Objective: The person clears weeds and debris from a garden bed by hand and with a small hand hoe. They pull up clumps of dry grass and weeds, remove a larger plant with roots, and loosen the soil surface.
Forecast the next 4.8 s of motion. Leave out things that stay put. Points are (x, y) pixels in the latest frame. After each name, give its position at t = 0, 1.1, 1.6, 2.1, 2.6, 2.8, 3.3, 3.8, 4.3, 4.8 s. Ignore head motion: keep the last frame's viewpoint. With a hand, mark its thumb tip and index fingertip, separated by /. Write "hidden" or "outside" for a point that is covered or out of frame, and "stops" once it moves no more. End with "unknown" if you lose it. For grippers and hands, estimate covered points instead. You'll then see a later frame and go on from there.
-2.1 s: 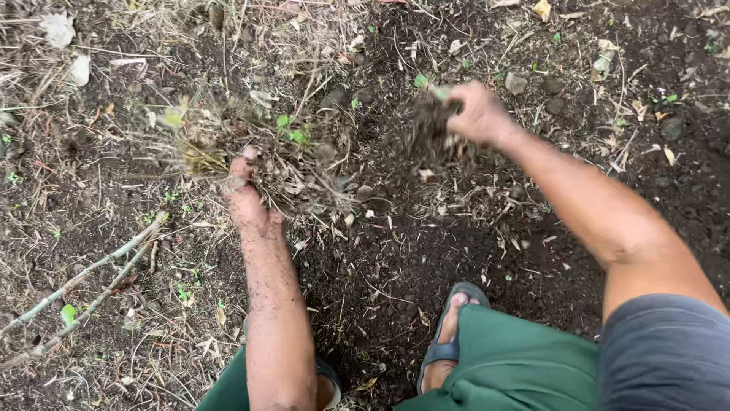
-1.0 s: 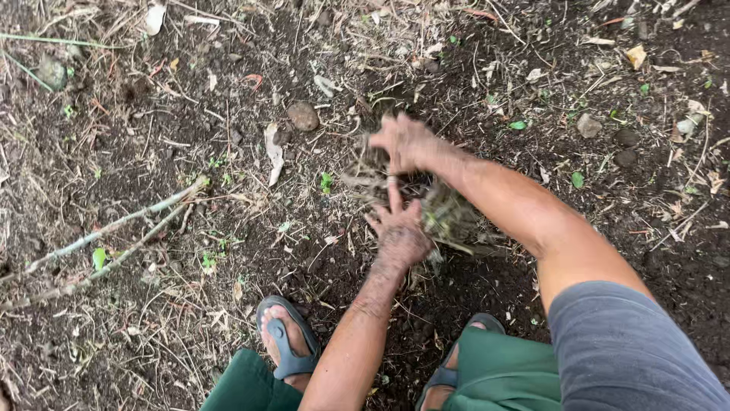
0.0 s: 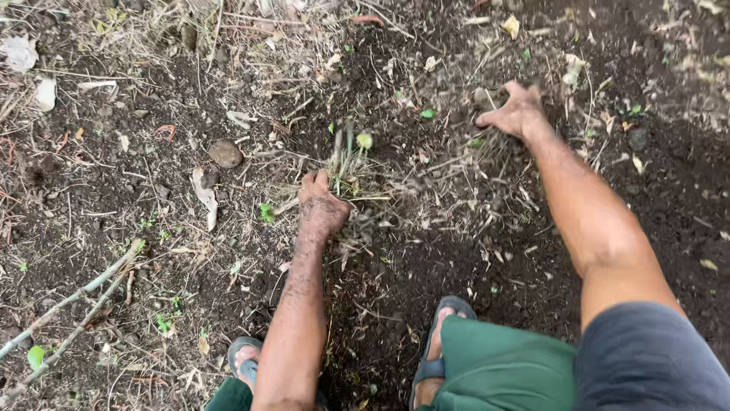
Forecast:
clump of dry grass and weeds: (348, 183) (358, 198) (379, 213) (388, 213) (413, 167) (543, 114) hidden hidden hidden hidden
left hand: (342, 208)/(331, 172) (336, 215)/(332, 180) (365, 218)/(357, 210) (387, 218)/(384, 214) (427, 197)/(407, 190) (560, 211)/(473, 148) unknown
right hand: (478, 126)/(500, 91) (478, 140)/(485, 131) (410, 174)/(426, 147) (404, 188)/(400, 175) (445, 169)/(451, 146) (660, 158)/(609, 117) unknown

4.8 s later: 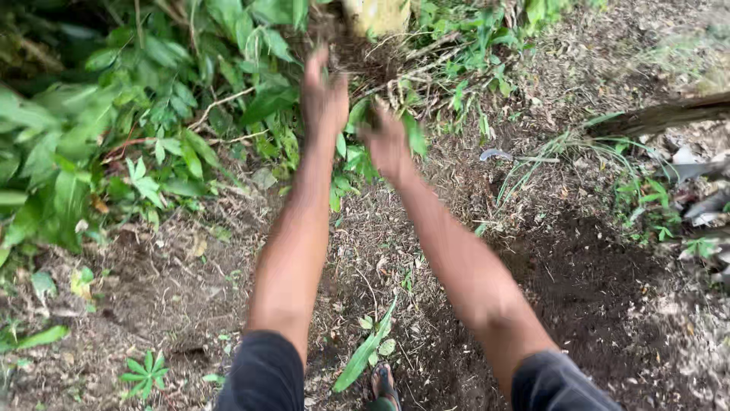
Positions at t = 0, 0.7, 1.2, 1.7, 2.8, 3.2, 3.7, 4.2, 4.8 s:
left hand: (347, 79)/(326, 55) (451, 378)/(435, 358) outside outside outside outside outside outside outside
right hand: (367, 130)/(378, 114) (486, 365)/(486, 353) outside outside outside outside outside outside outside

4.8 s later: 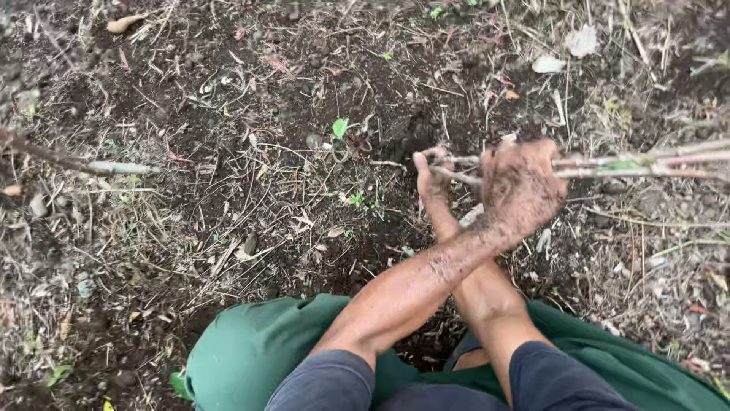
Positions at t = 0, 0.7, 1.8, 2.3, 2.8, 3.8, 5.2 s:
cassava plant with slender forked stem: (582, 167) (583, 209) (614, 222) (582, 248) outside (589, 148) (642, 114)
small seedling with one green leaf: (341, 130) (341, 130) (371, 179) (344, 166) (314, 130) (333, 109) (299, 108)
bunch of short brown cassava tubers: hidden (436, 162) (474, 171) (431, 175) (617, 75) (453, 96) (430, 160)
left hand: (580, 153)/(555, 171) (358, 152)/(328, 134) (367, 165)/(359, 156) (358, 159)/(351, 153) (355, 137)/(349, 133) (357, 171)/(327, 137) (431, 154)/(439, 145)
right hand: (417, 158)/(424, 161) (473, 186)/(492, 181) (519, 194)/(519, 198) (481, 217)/(479, 220) outside/(719, 94) (468, 128)/(495, 148) (508, 119)/(520, 112)

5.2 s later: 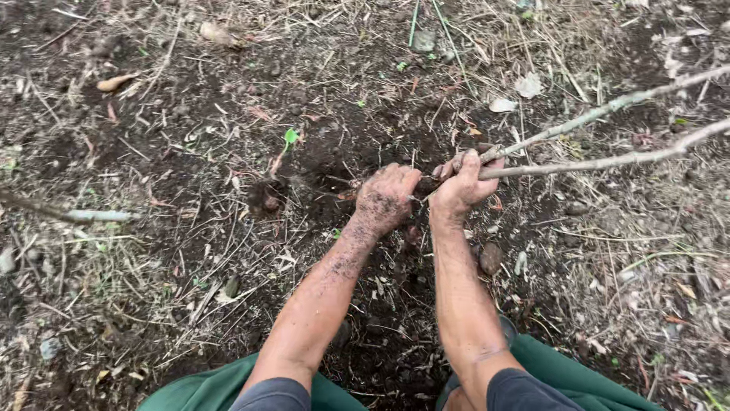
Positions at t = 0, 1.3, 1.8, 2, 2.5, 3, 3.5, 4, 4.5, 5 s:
cassava plant with slender forked stem: (582, 143) (560, 117) (583, 158) (609, 154) (559, 88) (494, 81) (520, 108) (449, 126) stops
bunch of short brown cassava tubers: (405, 194) (372, 208) (389, 140) (406, 156) (343, 200) (343, 208) (354, 213) (359, 180) (550, 287) (709, 107)
left hand: (406, 189)/(412, 179) (418, 201)/(407, 196) (392, 174)/(389, 184) (404, 184)/(391, 156) (421, 226)/(410, 219) (406, 218)/(396, 224) (342, 171)/(346, 177) (338, 142)/(349, 142) (468, 201)/(461, 190) (407, 146)/(400, 141)
right hand: (471, 154)/(481, 147) (461, 153)/(473, 144) (485, 141)/(501, 135) (507, 141)/(523, 134) (455, 166)/(458, 155) (426, 168)/(436, 156) (437, 168)/(462, 154) (365, 190)/(371, 169) (541, 293)/(542, 287) (692, 91)/(722, 80)

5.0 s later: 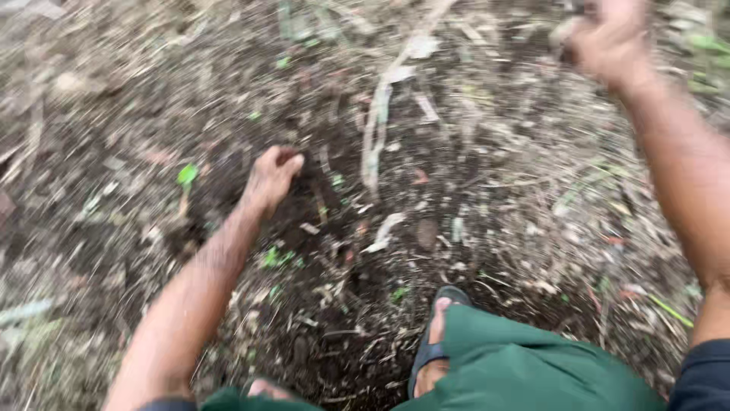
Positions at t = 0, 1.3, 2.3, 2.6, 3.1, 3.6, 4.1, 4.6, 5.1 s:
cassava plant with thick, widely forked stem: (25, 311) outside (24, 355) outside outside outside (21, 267) (75, 249) (122, 234)
bunch of long reddish cassava tubers: hidden hidden hidden (55, 299) (134, 322) (226, 221) (244, 241) (312, 118) (333, 125)
left hand: (296, 161)/(291, 155) (56, 338)/(47, 340) (60, 410)/(60, 397) outside outside outside (58, 245)/(36, 266) (129, 214)/(120, 226) (171, 208)/(167, 217)
right hand: (551, 17)/outside (307, 212)/(323, 179) (299, 208)/(321, 174) (296, 207)/(319, 173) (280, 211)/(308, 170) (327, 113)/(325, 107) (203, 231)/(224, 220) (252, 168)/(277, 146) (263, 142)/(277, 141)

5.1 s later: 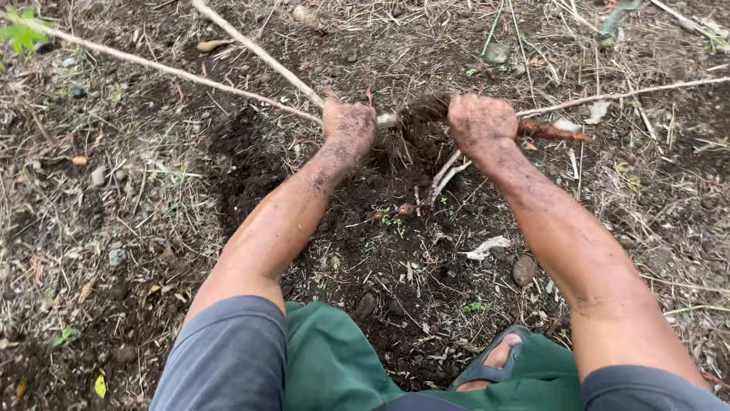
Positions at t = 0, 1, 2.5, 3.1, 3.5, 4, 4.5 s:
cassava plant with thick, widely forked stem: (342, 120) (333, 117) (316, 119) (290, 105) (308, 123) (335, 131) (339, 102)
bunch of long reddish cassava tubers: (530, 128) (474, 111) (541, 151) (509, 200) (488, 212) (517, 239) hidden
thin reddish cassava tuber: hidden (416, 146) (396, 161) (395, 113) (400, 143) (406, 157) (424, 130)
left hand: (357, 127)/(349, 132) (363, 129)/(353, 123) (338, 131)/(325, 128) (314, 109)/(306, 107) (331, 126)/(326, 123) (346, 140)/(338, 140) (360, 110)/(357, 106)
right hand: (462, 114)/(472, 119) (477, 88)/(479, 101) (468, 158)/(471, 156) (469, 194)/(459, 188) (488, 234)/(494, 192) (490, 231)/(499, 231) unknown

